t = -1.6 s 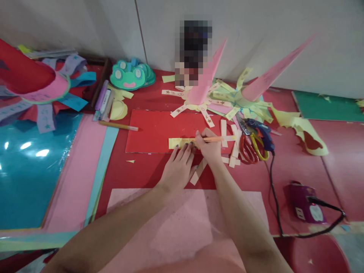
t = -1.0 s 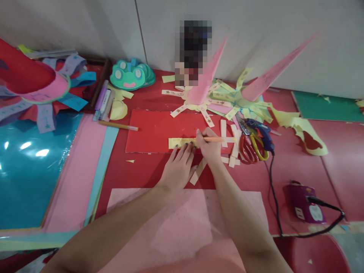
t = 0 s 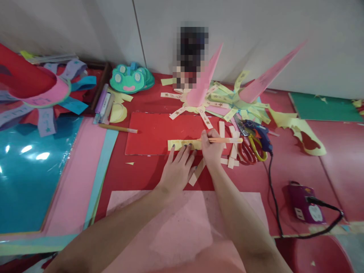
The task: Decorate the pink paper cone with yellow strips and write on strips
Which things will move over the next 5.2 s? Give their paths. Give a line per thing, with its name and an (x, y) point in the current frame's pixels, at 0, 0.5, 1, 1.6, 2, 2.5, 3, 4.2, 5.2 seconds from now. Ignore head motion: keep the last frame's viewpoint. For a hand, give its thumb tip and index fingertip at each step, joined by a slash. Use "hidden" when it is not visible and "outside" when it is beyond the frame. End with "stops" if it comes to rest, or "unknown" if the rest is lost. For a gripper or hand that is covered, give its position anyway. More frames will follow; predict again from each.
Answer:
orange pen: (221, 140) (214, 141) (217, 144) (211, 141) (210, 142) (210, 141) (210, 142) (211, 142) (219, 140)
right hand: (204, 131)/(208, 142) (198, 131)/(204, 142) (199, 133)/(203, 144) (195, 132)/(202, 144) (194, 133)/(200, 144) (196, 134)/(202, 144) (195, 135)/(202, 144) (197, 135)/(203, 144) (202, 130)/(205, 140)

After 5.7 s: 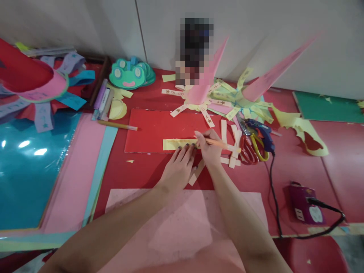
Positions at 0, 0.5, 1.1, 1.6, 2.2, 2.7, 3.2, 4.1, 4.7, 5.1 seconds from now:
orange pen: (216, 143) (213, 135) (212, 136) (213, 136) (211, 136) (212, 136) (213, 136) (213, 136) (213, 136) (220, 135)
right hand: (196, 132)/(200, 140) (194, 132)/(200, 140) (194, 132)/(200, 141) (195, 132)/(200, 142) (194, 133)/(200, 142) (195, 133)/(202, 143) (196, 132)/(202, 142) (197, 132)/(203, 142) (197, 133)/(203, 142) (203, 130)/(206, 140)

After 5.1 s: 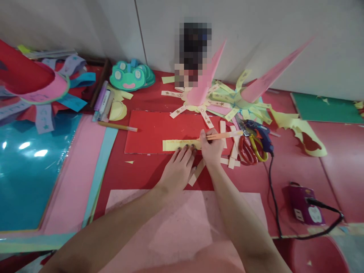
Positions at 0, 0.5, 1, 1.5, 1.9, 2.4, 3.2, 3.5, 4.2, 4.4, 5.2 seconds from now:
orange pen: (220, 136) (215, 136) (212, 138) (213, 140) stops
right hand: (202, 131)/(205, 141) (198, 131)/(202, 140) (194, 133)/(197, 140) (196, 132)/(201, 144) (196, 132)/(201, 144) (197, 133)/(201, 144) (198, 132)/(201, 144) stops

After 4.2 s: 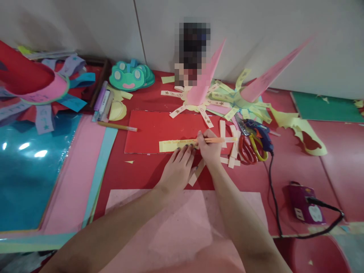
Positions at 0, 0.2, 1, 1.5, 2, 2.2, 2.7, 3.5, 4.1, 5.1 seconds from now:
orange pen: (214, 140) (213, 140) (214, 140) (213, 140) (213, 140) (221, 141) (223, 141) (217, 142) (218, 142) (214, 139)
right hand: (199, 132)/(203, 143) (199, 132)/(202, 143) (199, 131)/(203, 143) (199, 132)/(203, 143) (199, 133)/(204, 143) (204, 131)/(207, 142) (206, 129)/(208, 141) (202, 130)/(203, 142) (202, 131)/(204, 142) (198, 131)/(203, 142)

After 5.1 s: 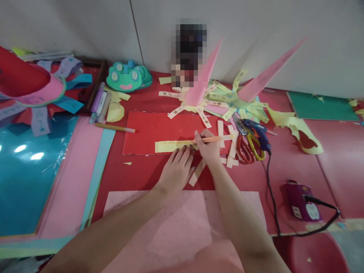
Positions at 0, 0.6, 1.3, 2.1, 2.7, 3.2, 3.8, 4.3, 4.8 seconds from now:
orange pen: (212, 139) (211, 139) (212, 139) (212, 139) (213, 139) (213, 138) (220, 139) (215, 139) (213, 138)
right hand: (196, 132)/(201, 143) (196, 132)/(200, 143) (197, 133)/(201, 144) (198, 132)/(201, 143) (198, 133)/(202, 143) (198, 133)/(202, 143) (204, 129)/(203, 139) (198, 131)/(203, 143) (198, 133)/(203, 143)

